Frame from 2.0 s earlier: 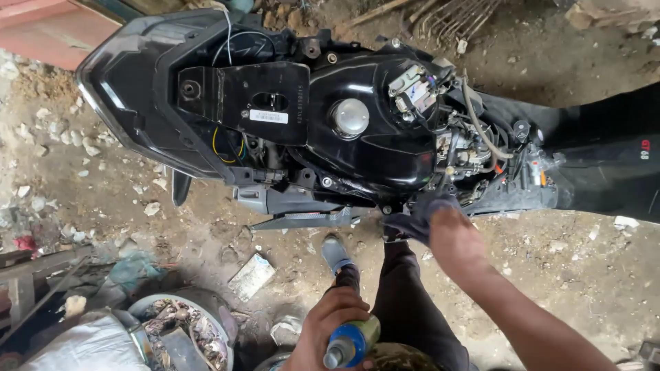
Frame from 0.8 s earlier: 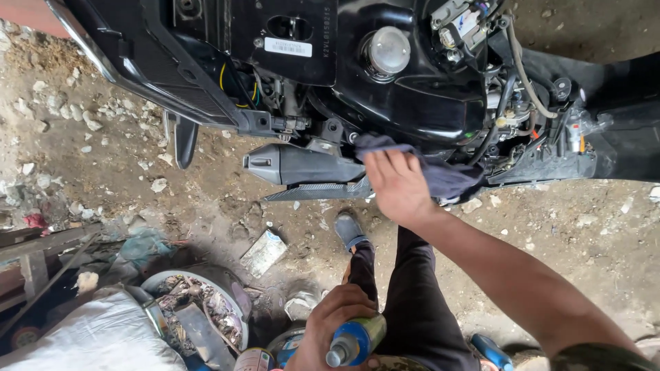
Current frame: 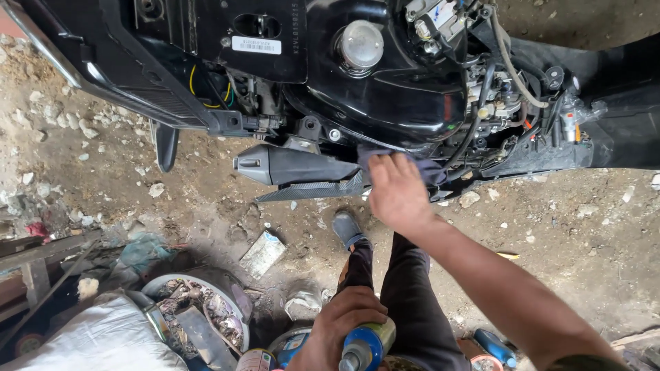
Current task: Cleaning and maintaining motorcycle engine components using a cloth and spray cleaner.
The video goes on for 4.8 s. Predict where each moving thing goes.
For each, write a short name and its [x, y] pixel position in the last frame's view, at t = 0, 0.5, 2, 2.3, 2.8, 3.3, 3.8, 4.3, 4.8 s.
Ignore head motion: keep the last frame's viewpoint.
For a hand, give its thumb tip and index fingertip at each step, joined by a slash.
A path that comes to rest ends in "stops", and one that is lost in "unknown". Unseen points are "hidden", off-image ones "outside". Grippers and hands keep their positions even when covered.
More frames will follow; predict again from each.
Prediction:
dark purple-grey cloth: [415, 165] [394, 155] [435, 160] [427, 177] [442, 151] [414, 167] [451, 127] [486, 130] [449, 174]
blue spray bottle with green label: [366, 345] [355, 344] [384, 340] [373, 327] [403, 334] [421, 326] [434, 304] [539, 238] [544, 248]
left hand: [388, 365]/[386, 319] [379, 362]/[377, 318] [407, 362]/[404, 317] [396, 349]/[392, 303] [427, 361]/[421, 311] [449, 350]/[438, 305] [465, 325]/[449, 286] [580, 252]/[546, 226] [579, 269]/[555, 230]
right hand: [383, 190]/[373, 158] [390, 188]/[377, 157] [392, 157]/[380, 146] [458, 147]/[448, 141] [425, 161]/[425, 161] [394, 183]/[419, 152] [429, 157]/[448, 131] [517, 88]/[512, 61] [449, 129]/[462, 122]

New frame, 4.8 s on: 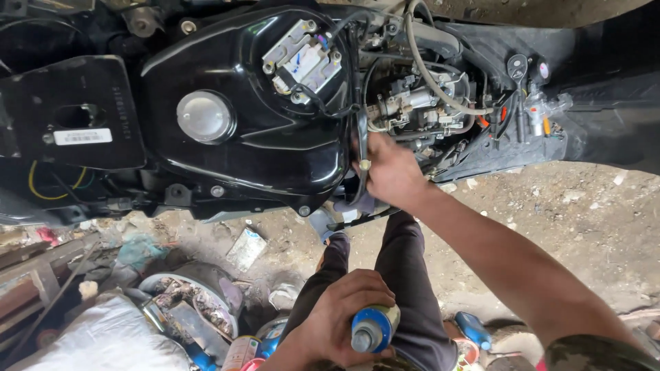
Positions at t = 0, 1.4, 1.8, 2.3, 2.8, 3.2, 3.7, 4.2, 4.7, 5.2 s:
dark purple-grey cloth: [356, 206] [378, 183] [373, 188] [377, 184] [383, 184] [392, 249] [490, 289] [311, 308] [277, 199] [302, 187]
blue spray bottle with green label: [372, 328] [295, 368] [306, 333] [281, 358] [271, 366] outside outside [245, 370] outside outside
left hand: [393, 356]/[394, 303] outside/[318, 337] [342, 360]/[327, 300] outside/[299, 324] outside/[285, 335] outside outside outside/[265, 347] outside/[251, 361] outside/[244, 360]
right hand: [356, 158]/[368, 152] [364, 141]/[369, 125] [351, 137]/[353, 115] [382, 145]/[381, 146] [411, 150]/[402, 139] [408, 273]/[412, 245] [579, 304]/[566, 263] [338, 320]/[352, 307] [274, 223]/[255, 204] [327, 216]/[306, 201]

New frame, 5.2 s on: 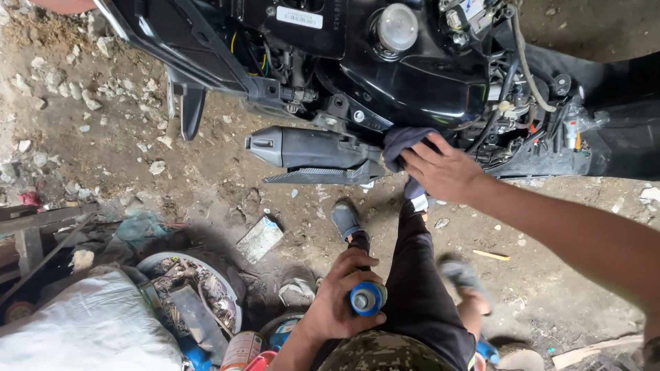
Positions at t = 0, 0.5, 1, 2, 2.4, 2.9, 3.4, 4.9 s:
dark purple-grey cloth: [404, 146] [375, 130] [426, 172] [445, 202] [506, 161] [465, 149] [533, 167] [491, 151]
blue spray bottle with green label: [367, 297] [386, 293] [387, 289] [449, 244] [501, 239] [560, 198] [523, 193] [541, 243]
left hand: [385, 318]/[380, 284] [404, 316]/[399, 280] [408, 311]/[404, 275] [470, 266]/[465, 232] [525, 259]/[515, 226] [592, 216]/[569, 186] [552, 207]/[531, 186] [566, 261]/[549, 228]
right hand: [426, 175]/[405, 161] [395, 142]/[347, 142] [417, 202]/[405, 196] [468, 200]/[473, 200] [454, 161]/[455, 154] [467, 144]/[460, 147] [541, 170]/[539, 169] [498, 157]/[490, 152]

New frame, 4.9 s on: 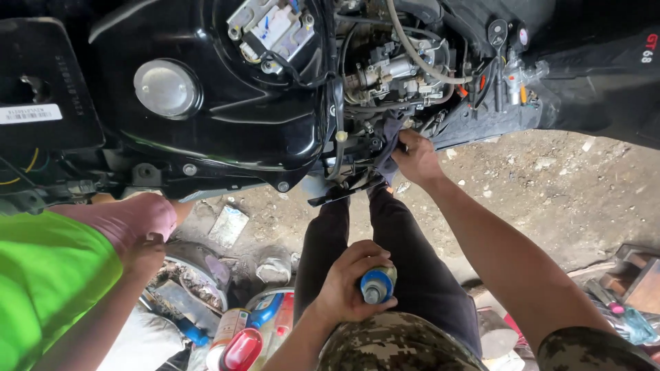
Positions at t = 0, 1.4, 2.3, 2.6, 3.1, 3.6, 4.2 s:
dark purple-grey cloth: [389, 144] [389, 124] [403, 126] [412, 131] [446, 155] [434, 128] [423, 128]
blue spray bottle with green label: [377, 283] [441, 196] [424, 242] [414, 260] [399, 247] [418, 219] [423, 198]
left hand: [397, 302]/[390, 264] [453, 207]/[451, 175] [443, 256]/[434, 224] [429, 275]/[423, 244] [416, 255]/[406, 230] [433, 225]/[425, 204] [421, 199]/[428, 189]
right hand: [395, 152]/[389, 144] [401, 140]/[400, 147] [401, 144]/[390, 147] [427, 106]/[426, 103] [449, 166]/[449, 157] [410, 154]/[421, 134] [418, 142]/[415, 134]

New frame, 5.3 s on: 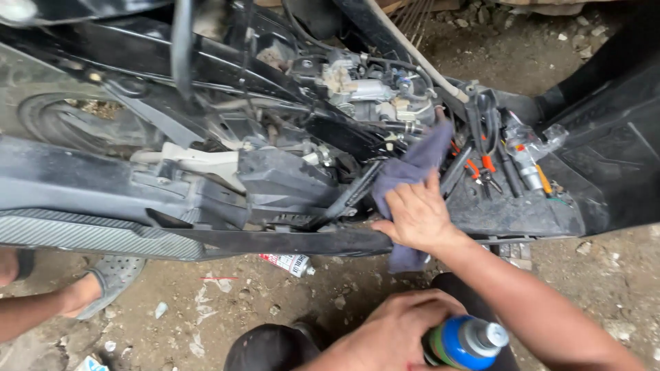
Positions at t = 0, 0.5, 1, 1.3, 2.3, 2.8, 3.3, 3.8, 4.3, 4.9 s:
dark purple-grey cloth: [410, 177] [424, 218] [384, 260] [361, 282] [409, 341] [412, 344] [427, 315] [439, 314] [434, 289] [463, 273]
blue spray bottle with green label: [462, 343] [409, 310] [447, 298] [461, 279] [449, 256] [452, 258] [512, 267] [509, 267] [477, 301] [402, 298]
left hand: [460, 366]/[466, 321] [422, 342]/[415, 297] [444, 335]/[447, 282] [423, 347]/[407, 331] outside/[413, 347] outside/[418, 351] [437, 348]/[433, 331] [445, 339]/[445, 327] [465, 350]/[441, 278] [426, 324]/[432, 273]
right hand: [370, 226]/[394, 204] [450, 214]/[449, 211] [434, 320]/[472, 250] [446, 278]/[481, 243] [429, 251]/[462, 229] [432, 257]/[444, 224] [488, 265]/[527, 239] [489, 266]/[519, 240] [476, 323]/[508, 263] [487, 258]/[496, 249]

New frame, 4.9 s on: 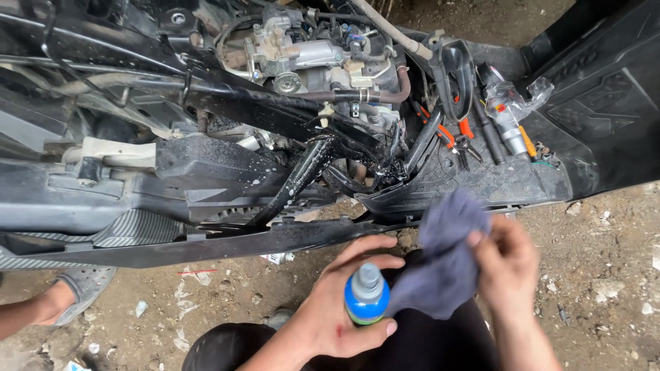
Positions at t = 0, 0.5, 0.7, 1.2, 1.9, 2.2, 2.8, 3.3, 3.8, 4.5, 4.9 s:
dark purple-grey cloth: [445, 253] [406, 191] [407, 197] [409, 191] [408, 201] [431, 179] [372, 174] [322, 184] [280, 208] [360, 154] [407, 210]
blue spray bottle with green label: [366, 297] [342, 320] [349, 322] [362, 326] [372, 343] [369, 331] [361, 322] [347, 338] [361, 324] [399, 345] [400, 340]
left hand: [393, 327]/[401, 265] [379, 341]/[381, 292] [384, 348]/[387, 295] [392, 352]/[393, 298] [403, 369]/[407, 312] [392, 363]/[406, 306] [382, 352]/[392, 298] [377, 368]/[378, 309] [378, 356]/[382, 299] [392, 363]/[418, 324] [393, 366]/[416, 321]
right hand: [471, 235]/[481, 224] [390, 170]/[401, 152] [410, 180]/[407, 170] [406, 186]/[406, 172] [392, 173]/[419, 157] [429, 189]/[459, 170] [350, 153]/[400, 130] [349, 160]/[315, 144] [323, 202]/[282, 193] [341, 159]/[340, 165] [420, 205]/[443, 184]

